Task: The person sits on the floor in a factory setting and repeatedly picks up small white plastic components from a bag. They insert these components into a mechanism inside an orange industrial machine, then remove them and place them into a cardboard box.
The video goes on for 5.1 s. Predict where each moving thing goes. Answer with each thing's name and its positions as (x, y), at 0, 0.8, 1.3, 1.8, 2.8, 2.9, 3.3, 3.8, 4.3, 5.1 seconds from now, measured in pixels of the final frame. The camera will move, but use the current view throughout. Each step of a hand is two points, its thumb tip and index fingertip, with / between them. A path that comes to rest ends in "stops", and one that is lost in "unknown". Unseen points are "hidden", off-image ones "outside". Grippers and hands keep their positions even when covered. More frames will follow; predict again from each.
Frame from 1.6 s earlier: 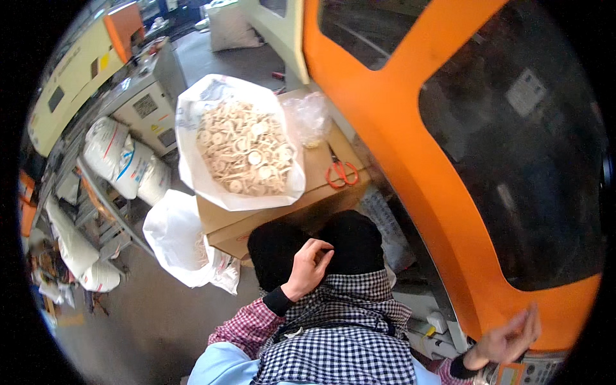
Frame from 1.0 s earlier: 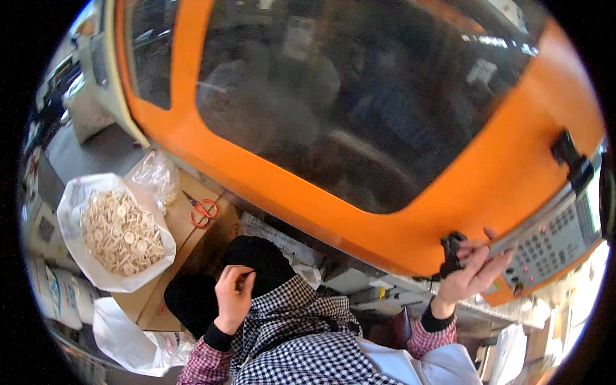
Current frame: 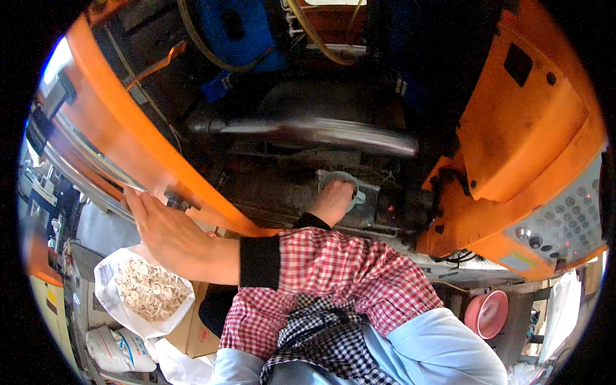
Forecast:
orange sliding machine door: (130, 159) (118, 174) stops
white plastic runner with round parts: (292, 21) (286, 16) (277, 54) (307, 124) (162, 290) (164, 291) (164, 291) hidden hidden hidden
bunch of small metal inserts: hidden hidden hidden (340, 186) (223, 326) (215, 323) (234, 281) (262, 217) (257, 179) (259, 191)
left hand: (343, 198)/(345, 192) (357, 200)/(355, 198) (337, 198)/(336, 200) (336, 180)/(339, 181) (217, 328)/(221, 325) (211, 325)/(215, 321) (230, 281)/(237, 277) (253, 214)/(264, 210) (248, 180)/(253, 177) (254, 188)/(258, 187)
right hand: (153, 232)/(139, 189) (315, 10)/(317, 13) (309, 48)/(312, 49) (347, 109)/(347, 108) (162, 278)/(162, 270) (174, 284)/(172, 275) (235, 277)/(230, 274) (261, 211)/(259, 205) (276, 67)/(278, 67) (292, 40)/(297, 41)

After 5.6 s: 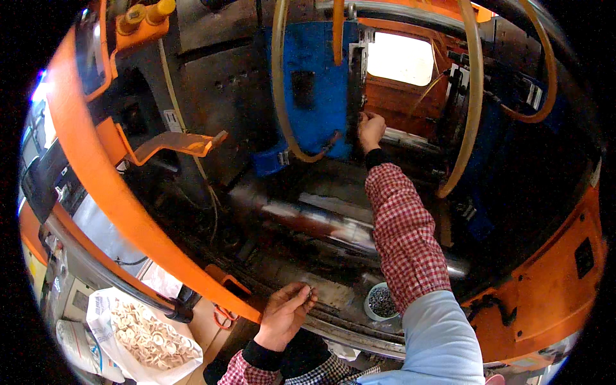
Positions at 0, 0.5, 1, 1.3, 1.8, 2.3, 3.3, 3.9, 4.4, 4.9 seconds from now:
bunch of small metal inserts: (311, 292) (311, 262) (312, 253) (314, 258) (314, 271) (314, 269) (307, 260) (314, 256) (317, 270) (319, 276)
left hand: (308, 288)/(312, 284) (304, 261)/(307, 259) (304, 248)/(309, 246) (307, 256)/(310, 253) (307, 268)/(312, 267) (304, 268)/(308, 265) (298, 255)/(302, 252) (305, 255)/(307, 249) (311, 270)/(312, 266) (313, 276)/(315, 272)
right hand: (370, 115)/(371, 113) (353, 136)/(352, 130) (315, 247)/(313, 239) (376, 110)/(378, 109) (370, 96)/(373, 98) (365, 107)/(366, 99) (316, 264)/(315, 255) (318, 253)/(318, 248) (374, 107)/(375, 104) (372, 77)/(380, 70)

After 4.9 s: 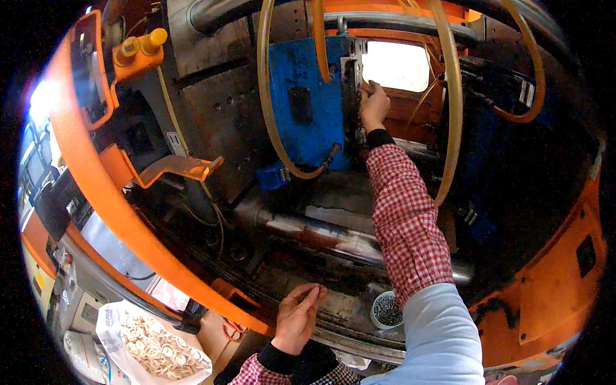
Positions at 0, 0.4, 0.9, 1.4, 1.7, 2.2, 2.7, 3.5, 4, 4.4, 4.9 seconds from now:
bunch of small metal inserts: (321, 289) (320, 288) (304, 281) (313, 278) (309, 268) (317, 286) (310, 297) (315, 300) (315, 304) (316, 308) (379, 300)
left hand: (314, 289)/(316, 285) (315, 290)/(317, 284) (297, 280)/(305, 280) (302, 273)/(311, 276) (302, 266)/(311, 263) (308, 285)/(318, 284) (304, 298)/(313, 298) (312, 300)/(321, 299) (310, 305)/(319, 303) (322, 314)/(319, 309) (377, 305)/(379, 304)
right hand: (363, 90)/(370, 83) (358, 101)/(372, 82) (318, 177)/(311, 175) (317, 274)/(315, 268) (303, 262)/(303, 258) (368, 114)/(371, 117) (356, 71)/(360, 74) (361, 77)/(366, 70) (368, 94)/(364, 81) (358, 100)/(355, 90) (367, 216)/(358, 205)

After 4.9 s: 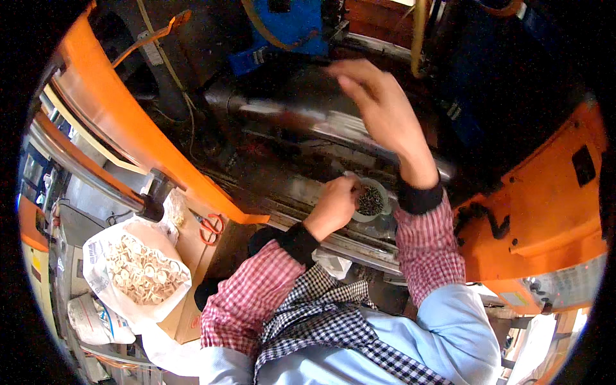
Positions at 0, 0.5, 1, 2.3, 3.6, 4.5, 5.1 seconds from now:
orange sliding machine door: (111, 135) (111, 135) (108, 127) (269, 130) (202, 150) stops
white plastic runner with round parts: hidden hidden hidden (159, 277) (161, 319) (135, 318) (138, 301)
left hand: (355, 193)/(357, 193) (354, 195)/(366, 169) (130, 156)/(136, 164) (522, 322)/(528, 276) (169, 321)/(171, 316) (147, 319)/(148, 315) (151, 314)/(149, 310)
right hand: (342, 81)/(333, 72) (410, 181)/(406, 169) (279, 298)/(274, 294) (239, 283)/(234, 277) (189, 316)/(180, 310) (150, 287)/(151, 284) (152, 275)/(148, 261)

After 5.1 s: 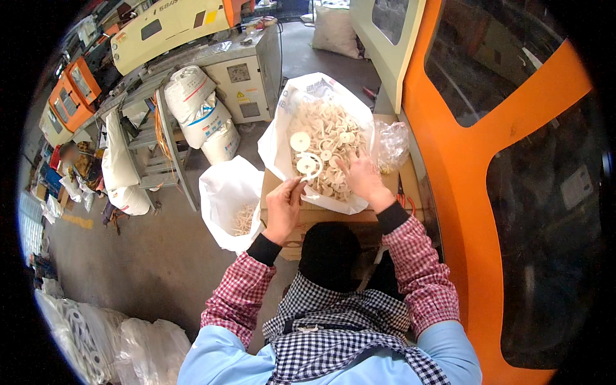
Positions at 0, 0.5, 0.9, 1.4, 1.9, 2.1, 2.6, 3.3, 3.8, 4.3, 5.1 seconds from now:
white plastic runner with round parts: (307, 164) (319, 178) (319, 185) (326, 197) (326, 205) (320, 204) (318, 204) (321, 192) (318, 187) (304, 174) (314, 175)
left hand: (302, 185)/(302, 180) (312, 196)/(314, 189) (312, 199)/(326, 204) (312, 203)/(329, 200) (318, 205)/(324, 207) (315, 201)/(318, 204) (314, 203)/(314, 206) (317, 206)/(314, 196) (304, 198)/(308, 189) (305, 174)/(305, 173) (314, 176)/(322, 184)
right hand: (336, 168)/(343, 156) (324, 178)/(324, 164) (320, 192)/(331, 181) (324, 204)/(337, 191) (344, 210)/(349, 176) (344, 216)/(342, 191) (338, 223)/(341, 202) (335, 179)/(334, 194) (333, 176)/(334, 188) (327, 184)/(332, 183) (332, 193)/(325, 183)

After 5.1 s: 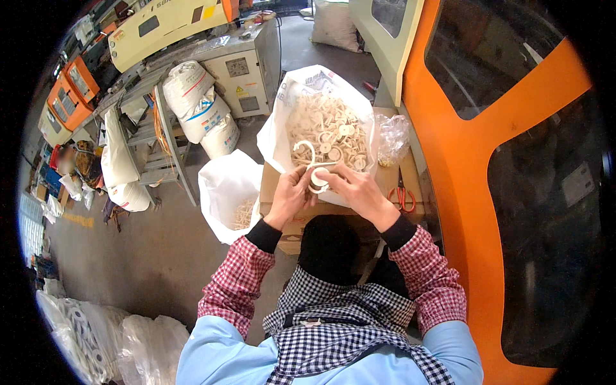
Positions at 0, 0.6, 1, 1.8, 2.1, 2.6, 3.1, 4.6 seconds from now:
white plastic runner with round parts: (313, 168) (307, 225) (283, 196) (228, 191) hidden hidden hidden hidden
white plastic runner with round parts: hidden hidden hidden (334, 154) (331, 144) (322, 142) (320, 166) (309, 163)
left hand: (312, 170)/(320, 177) (294, 231)/(302, 217) (280, 206)/(282, 203) (232, 197)/(232, 193) (234, 199)/(229, 194) (315, 144)/(321, 148) (311, 168)/(309, 163) (308, 163)/(313, 173)
right hand: (331, 187)/(323, 176) (311, 215)/(300, 208) (310, 206)/(310, 214) (347, 157)/(348, 169) (336, 136)/(341, 135) (348, 129)/(344, 128) (331, 164)/(329, 174) (334, 166)/(336, 164)

